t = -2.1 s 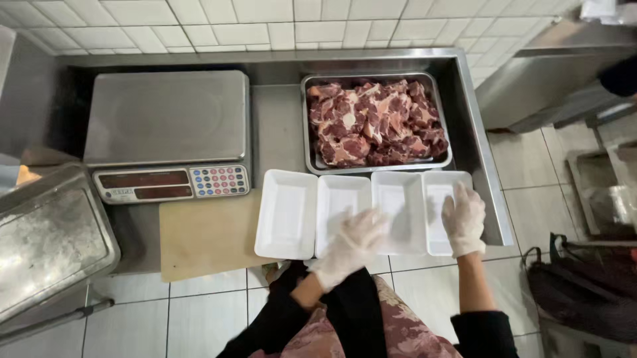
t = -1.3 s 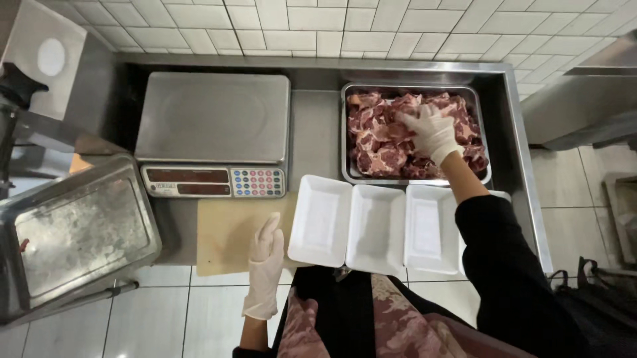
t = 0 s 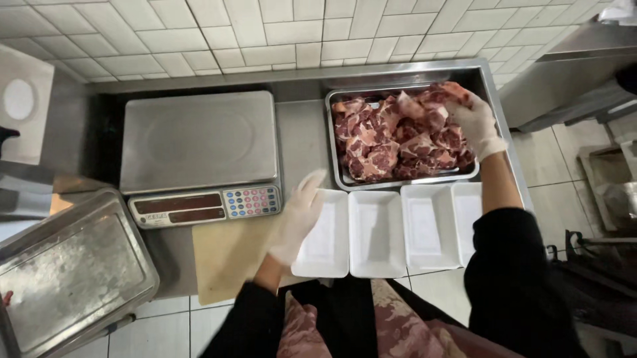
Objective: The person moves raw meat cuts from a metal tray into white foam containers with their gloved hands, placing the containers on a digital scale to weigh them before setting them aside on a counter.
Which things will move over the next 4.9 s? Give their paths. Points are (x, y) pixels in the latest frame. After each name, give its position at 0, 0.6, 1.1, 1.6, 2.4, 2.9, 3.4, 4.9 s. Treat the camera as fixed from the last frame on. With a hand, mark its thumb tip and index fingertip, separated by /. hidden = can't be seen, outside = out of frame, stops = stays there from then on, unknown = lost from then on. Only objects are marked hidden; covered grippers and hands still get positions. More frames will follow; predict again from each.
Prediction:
marbled raw meat cut: hidden hidden (425, 129) (366, 169) (319, 204) (309, 195) stops
large fatty raw meat cut: (444, 100) (448, 118) stops
left hand: (322, 189)/(326, 174) (364, 156)/(359, 144) (348, 157)/(345, 141) (362, 182)/(350, 163) (309, 197)/(305, 183) (296, 230)/(288, 212) (294, 220)/(284, 204) (379, 206)/(366, 200)
right hand: (438, 103)/(447, 89) (403, 154)/(398, 133) (415, 131)/(424, 131) (381, 172)/(383, 167) (331, 210)/(329, 198) (410, 156)/(411, 150) (417, 144)/(415, 147) (373, 207)/(378, 208)

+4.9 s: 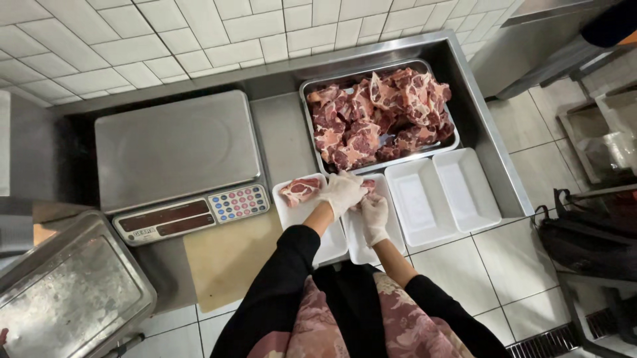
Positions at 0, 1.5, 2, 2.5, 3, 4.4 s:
white foam container: (309, 221) (309, 221) (309, 221) (309, 221) (296, 222) (320, 223)
small red raw meat cut: hidden (381, 112) (375, 152) (339, 184) (291, 207) (308, 210)
left hand: (367, 190)/(355, 187) (321, 198)/(318, 184) (377, 162)/(368, 139) (345, 183)/(344, 168) (297, 212)/(283, 200) (286, 209)/(262, 189)
right hand: (363, 193)/(368, 193) (381, 102)/(386, 106) (390, 138)/(375, 127) (334, 192)/(333, 176) (297, 204)/(292, 196) (349, 122)/(359, 110)

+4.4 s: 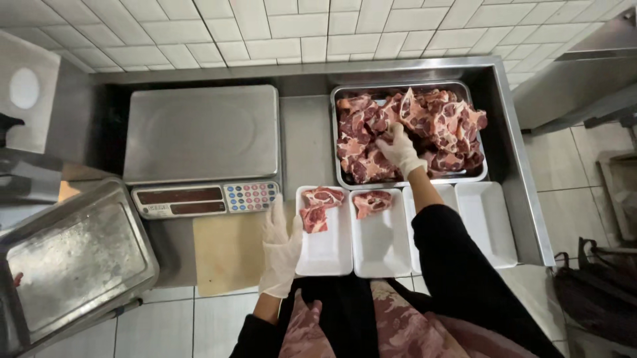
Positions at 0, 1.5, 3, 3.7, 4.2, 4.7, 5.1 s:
metal tray of raw meat: (408, 135) (411, 139) (408, 137) (409, 117) (308, 121) (211, 136) (191, 132)
large fatty raw meat cut: (459, 123) (459, 123) (459, 123) (465, 118) (362, 94) (244, 105) (224, 105)
left hand: (299, 218)/(279, 194) (338, 141)/(332, 136) (347, 106)/(348, 100) (330, 92)/(324, 79) (218, 86)/(213, 76) (133, 113)/(129, 104) (168, 173)/(161, 153)
right hand: (377, 140)/(388, 130) (483, 140)/(484, 143) (471, 109)/(473, 115) (480, 92)/(475, 96) (392, 101)/(387, 77) (271, 88)/(284, 98) (380, 159)/(391, 159)

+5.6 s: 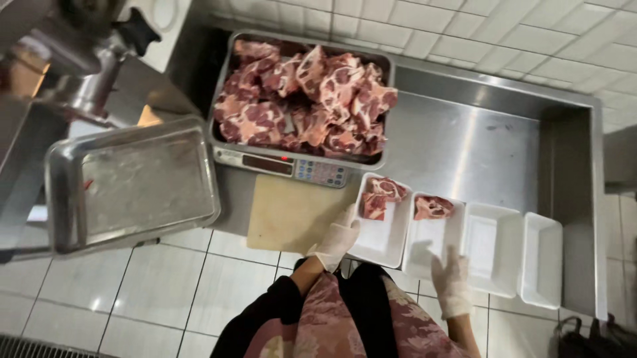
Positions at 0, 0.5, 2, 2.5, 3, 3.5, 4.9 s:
white foam container: (379, 221) (345, 222) (263, 115) stops
white foam container: (434, 238) (430, 232) (276, 39) (276, 39) (293, 40) (293, 69) (407, 229)
marbled raw meat cut: (386, 189) (358, 178) (269, 78) stops
marbled raw meat cut: (433, 208) (433, 202) hidden hidden hidden (304, 39) (405, 200)
small red raw meat cut: (373, 206) (333, 202) (256, 100) stops
left hand: (356, 222)/(354, 204) (311, 222)/(314, 203) (66, 184)/(71, 163) (72, 172)/(74, 152) (263, 114)/(193, 16) (274, 115)/(234, 53) (282, 137)/(238, 114)
right hand: (434, 257)/(443, 250) (429, 269)/(453, 260) (415, 69)/(411, 66) (415, 70)/(408, 65) (327, 42)/(312, 15) (301, 42)/(289, 14) (433, 238)/(441, 222)

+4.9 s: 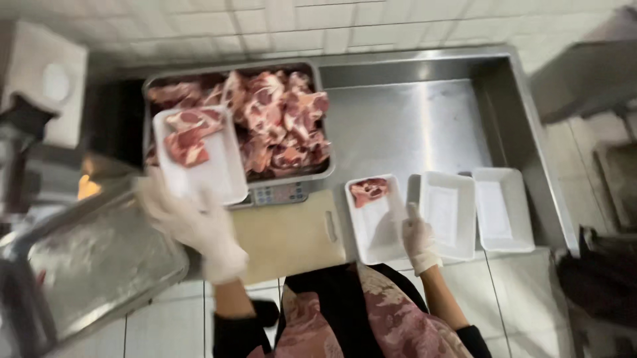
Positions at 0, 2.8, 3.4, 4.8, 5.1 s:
white foam container: (378, 219) (390, 204) stops
white foam container: (503, 209) (485, 179) (340, 213) (495, 173) (483, 157)
marbled raw meat cut: (369, 191) (382, 185) stops
left hand: (209, 180)/(155, 172) (459, 242)/(441, 206) (339, 238)/(321, 226) (396, 256)/(407, 233) (357, 289)/(359, 269)
right hand: (404, 220)/(407, 202) (482, 226)/(504, 197) (465, 227)/(479, 205) (527, 201)/(512, 200) (497, 201)/(502, 194)

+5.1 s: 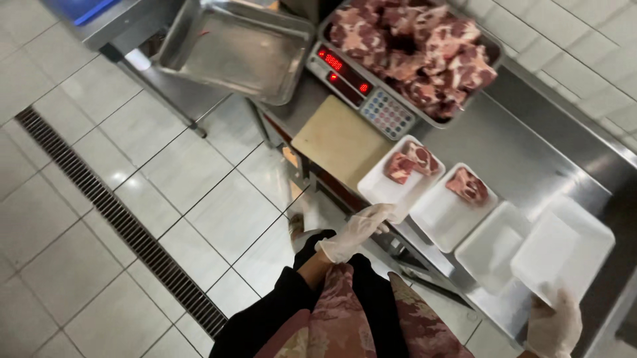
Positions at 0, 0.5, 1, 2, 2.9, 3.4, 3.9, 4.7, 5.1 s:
metal tray of raw meat: (410, 55) (410, 55) (410, 55) (410, 55) (410, 55) (414, 52) (415, 44) (410, 57) (428, 79)
white foam container: (454, 207) (454, 207) (454, 207) (445, 209) (428, 228) stops
white foam container: (562, 251) (342, 132) (328, 122) stops
large fatty raw meat cut: (450, 44) (450, 44) (450, 44) (450, 44) (450, 44) (455, 51) (456, 45) (450, 53) (474, 85)
left hand: (390, 208)/(398, 207) (288, 161)/(286, 153) (281, 151)/(285, 139) (412, 239)/(431, 231) (339, 6)/outside outside outside outside/(357, 12) (386, 18)/(377, 23)
right hand: (539, 292)/(548, 293) (369, 156)/(372, 149) (346, 162)/(355, 153) (490, 274)/(501, 283) (537, 143)/(525, 147) (495, 74)/(482, 90) (504, 77)/(487, 89) (492, 58)/(475, 73) (510, 101)/(497, 115)

